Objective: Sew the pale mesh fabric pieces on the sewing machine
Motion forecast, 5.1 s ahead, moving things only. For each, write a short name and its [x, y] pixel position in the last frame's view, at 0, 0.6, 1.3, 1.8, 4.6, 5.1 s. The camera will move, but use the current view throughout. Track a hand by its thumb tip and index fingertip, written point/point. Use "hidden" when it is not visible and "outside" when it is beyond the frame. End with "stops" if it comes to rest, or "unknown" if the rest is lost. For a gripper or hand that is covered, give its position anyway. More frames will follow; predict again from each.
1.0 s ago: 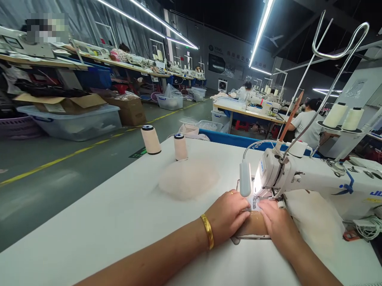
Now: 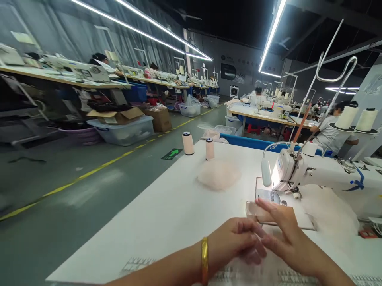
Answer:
pale mesh fabric piece: [260, 242] [203, 189] [204, 175] [215, 173] [221, 173] [221, 173]
pale mesh fabric piece: hidden hidden hidden hidden [326, 212] [290, 234]
left hand: [264, 240]/[263, 238] [211, 171]/[213, 173] [201, 153]/[203, 157] [206, 153]/[204, 158] unknown
right hand: [263, 239]/[257, 207] [216, 171]/[219, 165] [226, 160]/[232, 168] [229, 151]/[231, 153] [341, 217]/[331, 209] [307, 242]/[297, 231]

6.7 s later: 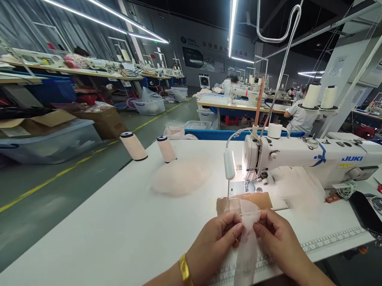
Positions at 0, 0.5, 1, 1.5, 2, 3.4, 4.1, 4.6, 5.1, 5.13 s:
pale mesh fabric piece: [248, 232] [248, 223] [252, 214] [247, 214] [247, 215] [247, 218] [247, 214] [249, 210] stops
left hand: [248, 225]/[241, 236] [237, 212]/[233, 201] [247, 211]/[237, 211] [244, 205]/[235, 208] [249, 203]/[237, 214] [242, 203]/[238, 206] [239, 201]/[244, 205] [241, 203]/[244, 203] [240, 203]/[241, 205] [240, 203]/[242, 205]
right hand: [252, 222]/[252, 230] [255, 219]/[255, 227] [254, 215]/[253, 194] [252, 209]/[257, 214] [244, 202]/[249, 207] [248, 198]/[251, 206] [253, 196]/[247, 200] [254, 194]/[246, 193] [256, 193]/[248, 195] [256, 193]/[248, 196]

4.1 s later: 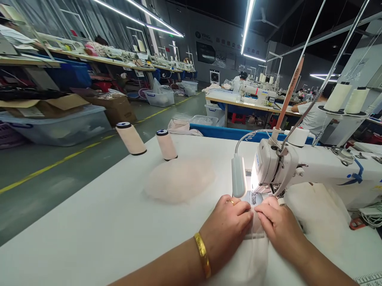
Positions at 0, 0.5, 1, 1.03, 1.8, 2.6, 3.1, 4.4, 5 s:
pale mesh fabric piece: [255, 234] [257, 229] [258, 228] [258, 228] [254, 225] [255, 210] [256, 222] [255, 206] [255, 219]
left hand: [246, 217]/[251, 223] [248, 219]/[252, 219] [247, 218]/[248, 222] [247, 218]/[249, 222] [235, 232]/[242, 240] [254, 217]/[248, 226] [250, 234]/[255, 245] [247, 207]/[250, 218] [244, 225]/[250, 236]
right hand: [263, 211]/[255, 215] [264, 208]/[255, 205] [266, 207]/[256, 208] [266, 207]/[256, 209] [262, 230]/[260, 237] [266, 211]/[264, 220] [262, 239]/[268, 249] [267, 205]/[258, 210] [271, 228]/[259, 235]

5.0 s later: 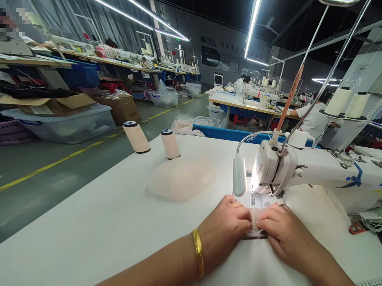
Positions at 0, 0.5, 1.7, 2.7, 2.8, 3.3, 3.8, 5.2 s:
pale mesh fabric piece: [254, 219] [255, 216] [256, 205] [255, 205] [255, 205] [252, 214] [256, 221] [254, 216]
left hand: [244, 226]/[249, 236] [242, 223]/[249, 229] [242, 210]/[245, 220] [242, 206]/[240, 217] [243, 205]/[241, 216] [255, 227]/[239, 224] [247, 218]/[244, 228] [245, 227]/[250, 238]
right hand: [270, 229]/[258, 236] [271, 223]/[261, 230] [270, 218]/[254, 213] [269, 214]/[254, 211] [268, 214]/[254, 212] [263, 222]/[251, 220] [270, 223]/[261, 228] [266, 228]/[251, 232]

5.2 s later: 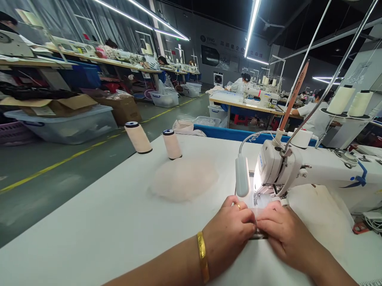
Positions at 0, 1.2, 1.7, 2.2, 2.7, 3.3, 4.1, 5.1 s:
pale mesh fabric piece: [257, 216] [257, 203] [258, 203] [257, 202] [255, 203] [238, 228] [239, 226] [251, 233]
left hand: [248, 227]/[253, 238] [245, 200]/[245, 212] [245, 213]/[251, 220] [247, 203]/[249, 213] [248, 211]/[242, 219] [226, 215]/[228, 213] [230, 208]/[231, 204] [258, 222]/[243, 231]
right hand: [269, 228]/[254, 231] [270, 216]/[258, 217] [272, 220]/[256, 219] [273, 216]/[257, 208] [270, 214]/[258, 213] [242, 260]/[229, 257] [252, 238]/[256, 248] [256, 219]/[255, 220]

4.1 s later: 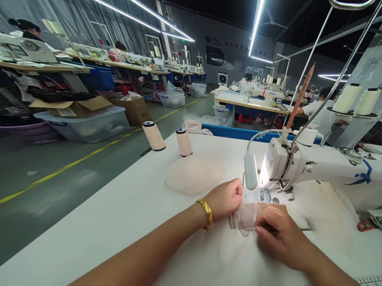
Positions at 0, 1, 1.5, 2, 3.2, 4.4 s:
pale mesh fabric piece: [247, 218] [258, 223] [259, 225] [261, 226] [259, 222] [263, 215]
left hand: [238, 201]/[238, 198] [265, 214]/[250, 222] [265, 213]/[257, 225] [261, 214]/[255, 215] [255, 211]/[254, 209] [255, 206]/[257, 213]
right hand: [259, 228]/[262, 237] [262, 211]/[262, 213] [263, 210]/[264, 215] [266, 210]/[266, 218] [266, 208]/[267, 216] [270, 204]/[261, 206]

